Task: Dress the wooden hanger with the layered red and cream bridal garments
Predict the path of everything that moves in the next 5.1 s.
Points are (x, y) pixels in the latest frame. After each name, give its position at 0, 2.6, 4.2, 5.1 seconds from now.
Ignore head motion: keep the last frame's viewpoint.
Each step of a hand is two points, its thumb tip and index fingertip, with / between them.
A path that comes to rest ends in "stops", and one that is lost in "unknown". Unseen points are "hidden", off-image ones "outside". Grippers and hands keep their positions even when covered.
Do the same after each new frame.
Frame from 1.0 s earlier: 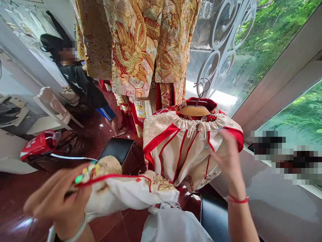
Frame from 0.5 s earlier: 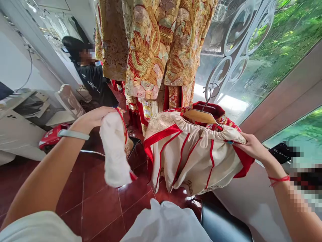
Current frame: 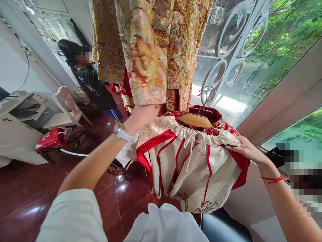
gold-embroidered cream jacket with red trim: hidden hidden (164, 147) (163, 138)
cream drawstring skirt with red stripes: (190, 161) hidden (219, 170) (204, 172)

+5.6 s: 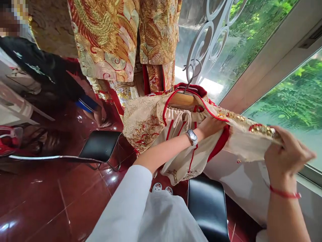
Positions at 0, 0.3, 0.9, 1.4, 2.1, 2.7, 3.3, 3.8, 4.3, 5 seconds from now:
gold-embroidered cream jacket with red trim: (158, 121) (177, 122) (177, 123) (177, 129) (177, 127) (180, 131) (182, 127) (180, 129) (179, 128) (181, 134)
cream drawstring skirt with red stripes: (184, 155) (183, 180) stops
right hand: (275, 143)/(264, 127) (211, 154)/(218, 144) (215, 151)/(215, 140) (189, 155)/(191, 145) (192, 132)/(199, 129) (191, 136)/(196, 135) (208, 143)/(209, 148) (188, 147)/(189, 143) (201, 163)/(202, 161) (178, 161)/(178, 164)

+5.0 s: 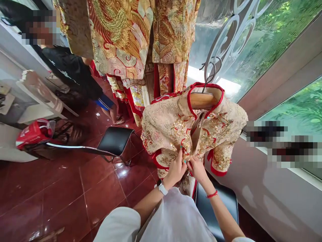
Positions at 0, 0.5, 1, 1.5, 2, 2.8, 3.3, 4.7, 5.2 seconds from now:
gold-embroidered cream jacket with red trim: (192, 134) (189, 131) (188, 130) (189, 130) stops
left hand: (183, 163)/(181, 148) (186, 153)/(185, 140) (187, 145)/(183, 132) (189, 146)/(184, 132) (192, 148)/(187, 134) (192, 148)/(187, 134) (187, 150)/(183, 136) (168, 163)/(164, 165) (173, 172)/(168, 173)
right hand: (187, 161)/(188, 165) (190, 159)/(188, 160) (198, 150)/(196, 148) (251, 120)/(250, 121) (250, 121)/(251, 122) (246, 106)/(240, 104) (201, 143)/(202, 149) (196, 169)/(197, 168) (191, 173)/(192, 173)

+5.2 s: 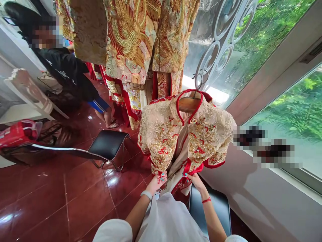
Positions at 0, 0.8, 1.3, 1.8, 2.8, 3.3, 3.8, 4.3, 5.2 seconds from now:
right hand: (184, 174)/(185, 174) (191, 171)/(192, 170) (194, 175)/(191, 168) (194, 172)/(191, 166) (194, 176)/(191, 169) (200, 173)/(199, 172) (208, 171)/(206, 172) (185, 173)/(185, 174) (178, 174)/(179, 176)

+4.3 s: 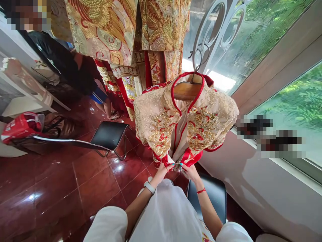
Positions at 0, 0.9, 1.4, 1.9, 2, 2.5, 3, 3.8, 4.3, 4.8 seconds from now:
right hand: (182, 164)/(183, 165) (174, 165)/(176, 167) (172, 165)/(173, 167) (172, 165)/(174, 167) (173, 165)/(174, 167) (172, 165)/(173, 167) (172, 164)/(175, 163) (171, 163)/(173, 164) (169, 165)/(171, 169) (171, 161)/(174, 165)

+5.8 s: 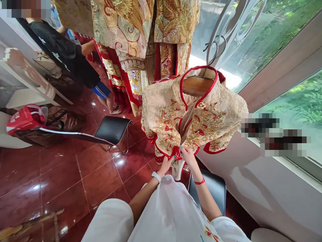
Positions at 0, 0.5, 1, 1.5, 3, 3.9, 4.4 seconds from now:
gold-embroidered cream jacket with red trim: (190, 120) (189, 120) (188, 117) (188, 119) (187, 122) (190, 113) (189, 115)
left hand: (175, 157)/(172, 160) (176, 150)/(177, 150) (177, 145)/(178, 146) (182, 143)/(178, 147) (155, 137)/(156, 138) (182, 120)/(187, 114) (190, 104)/(191, 107)
right hand: (180, 150)/(182, 155) (179, 152)/(181, 158) (183, 140)/(186, 146) (184, 146)/(186, 153) (198, 144)/(196, 146) (206, 129)/(206, 131) (208, 122)/(207, 121)

